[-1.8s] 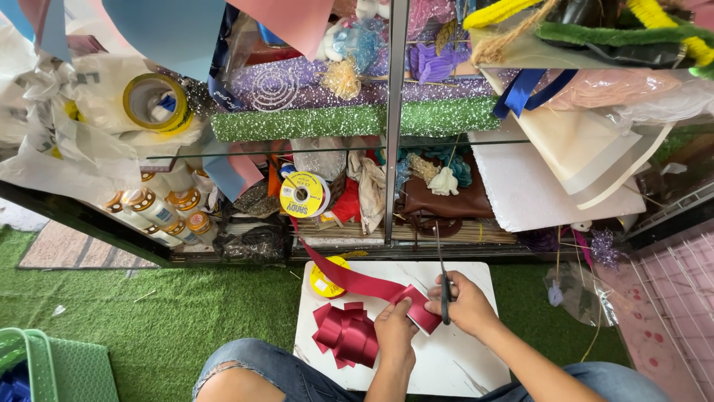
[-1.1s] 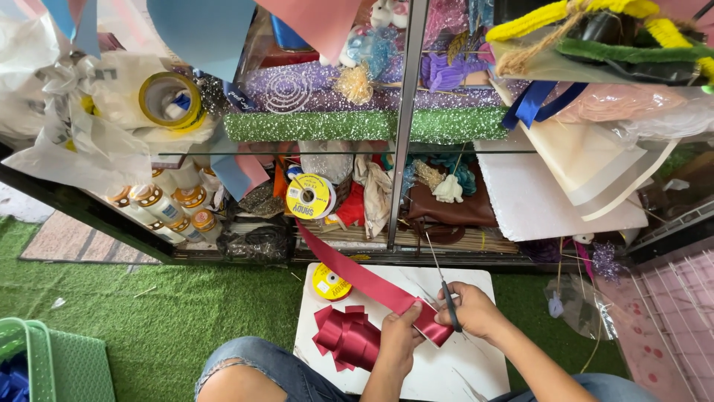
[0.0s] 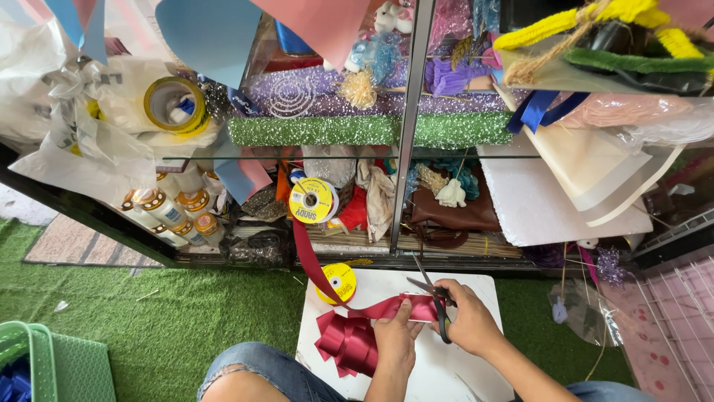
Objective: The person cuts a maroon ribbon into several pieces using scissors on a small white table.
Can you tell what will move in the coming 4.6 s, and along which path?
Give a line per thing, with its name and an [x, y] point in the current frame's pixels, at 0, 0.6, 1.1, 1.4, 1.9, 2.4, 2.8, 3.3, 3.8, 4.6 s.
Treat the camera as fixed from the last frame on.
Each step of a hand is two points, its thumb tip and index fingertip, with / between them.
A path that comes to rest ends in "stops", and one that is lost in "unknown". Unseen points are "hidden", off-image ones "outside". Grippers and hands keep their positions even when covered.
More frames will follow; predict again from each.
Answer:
black-handled scissors: [436, 294] [449, 283] [446, 288] [446, 287] [445, 285] [457, 323] [452, 322] [436, 335] [455, 321] [452, 323]
long maroon ribbon: [368, 310] [375, 287] [371, 290] [379, 286] [372, 286] [364, 279] [362, 277] [364, 275] [356, 282] [359, 279]
left hand: [408, 299]/[410, 305] [419, 310]/[412, 313] [413, 304]/[416, 304] [421, 308]/[411, 322] [412, 302]/[407, 313] [391, 300]/[362, 313] [393, 304]/[379, 319] [395, 304]/[377, 319] [389, 302]/[368, 317] [388, 302]/[371, 315]
right hand: [430, 327]/[434, 288] [434, 313]/[440, 296] [431, 316]/[436, 299] [434, 311]/[437, 294] [436, 309]/[436, 288] [502, 313]/[463, 310] [496, 310]/[455, 308] [471, 318]/[437, 319] [503, 313]/[459, 304] [497, 311]/[455, 305]

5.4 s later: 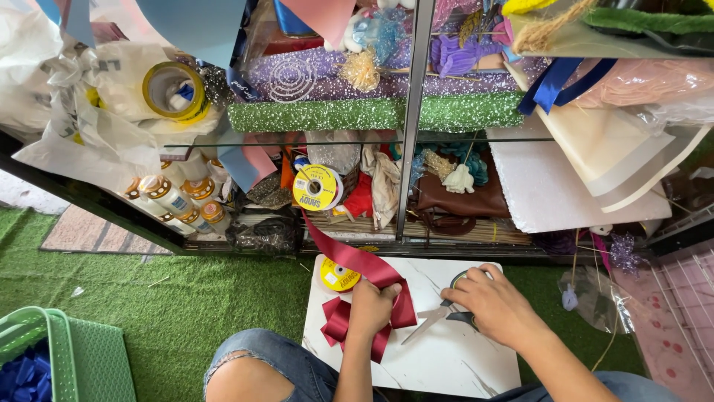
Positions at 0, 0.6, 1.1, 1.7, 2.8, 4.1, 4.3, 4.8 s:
black-handled scissors: [444, 312] [442, 317] [449, 312] [445, 313] [446, 281] [457, 270] [464, 265] [461, 266]
long maroon ribbon: [368, 265] [362, 263] [363, 263] [366, 265] [375, 267] [376, 259] [389, 241] [393, 263]
left hand: [398, 285]/[378, 300] [397, 285]/[381, 302] [399, 282]/[378, 299] [400, 280]/[380, 300] [414, 293]/[393, 308] [432, 294]/[427, 286] [428, 290]/[424, 283] [430, 301]/[443, 302]
right hand: [481, 302]/[444, 294] [479, 306]/[446, 303] [486, 300]/[454, 299] [480, 308]/[452, 304] [432, 312]/[438, 290] [444, 290]/[447, 280] [449, 283]/[452, 271] [449, 294]/[453, 274]

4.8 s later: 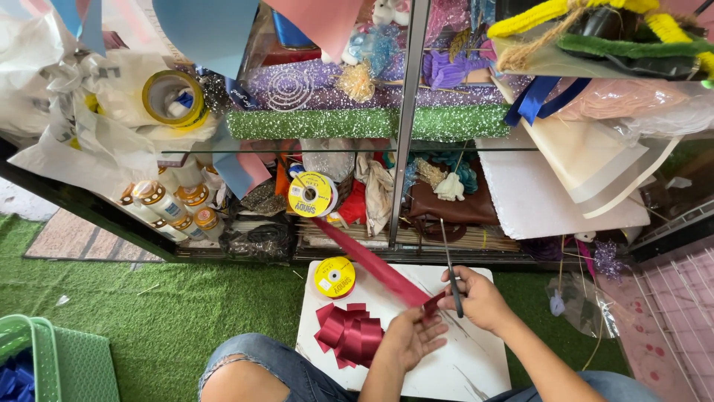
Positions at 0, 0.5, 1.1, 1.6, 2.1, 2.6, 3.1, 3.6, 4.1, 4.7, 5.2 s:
black-handled scissors: [452, 276] [456, 282] [450, 277] [442, 288] [429, 295] [425, 300] [425, 300] [447, 281] [449, 283] [428, 297] [431, 294]
long maroon ribbon: [385, 274] [385, 288] [374, 283] [366, 288] [360, 290] [356, 289] [356, 289] [367, 280] [371, 288] [358, 293] [355, 293]
left hand: [421, 311]/[434, 312] [435, 305]/[437, 309] [419, 301]/[420, 306] [405, 296]/[408, 298] [400, 294]/[394, 305] [400, 297]/[392, 293] [398, 300]/[392, 292] [403, 291]/[394, 298] [407, 295]/[412, 303] [394, 295]/[399, 302] [394, 292]/[397, 299]
right hand: [440, 304]/[443, 284] [450, 312]/[451, 296] [440, 305]/[443, 288] [423, 319]/[435, 285] [426, 322]/[431, 288] [418, 332]/[429, 286] [419, 332]/[428, 288] [432, 305]/[438, 286] [436, 307]/[441, 287] [418, 328]/[426, 289] [427, 322]/[433, 284]

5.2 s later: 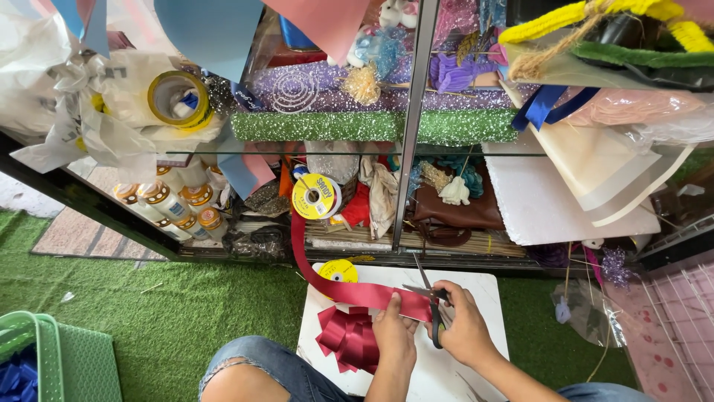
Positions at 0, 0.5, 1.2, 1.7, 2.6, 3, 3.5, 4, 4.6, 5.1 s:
black-handled scissors: [433, 296] [483, 289] [465, 312] [468, 311] [467, 317] [461, 316] [458, 316] [446, 322] [436, 331] [440, 326]
long maroon ribbon: [357, 294] [360, 263] [363, 270] [364, 270] stops
left hand: [396, 294]/[399, 300] [391, 285]/[366, 303] [395, 293]/[368, 304] [395, 295]/[369, 307] [394, 293]/[371, 307] [396, 295]/[375, 308] [397, 296]/[376, 309] [399, 296]/[380, 312] [398, 296]/[380, 308] [395, 291]/[375, 308]
right hand: [428, 324]/[435, 286] [509, 306]/[487, 273] [510, 308]/[465, 297] [516, 303]/[475, 295] [514, 312]/[475, 301] [514, 305]/[468, 299] [506, 306]/[461, 298] [487, 310]/[446, 303] [470, 323]/[438, 317] [470, 326]/[447, 314]

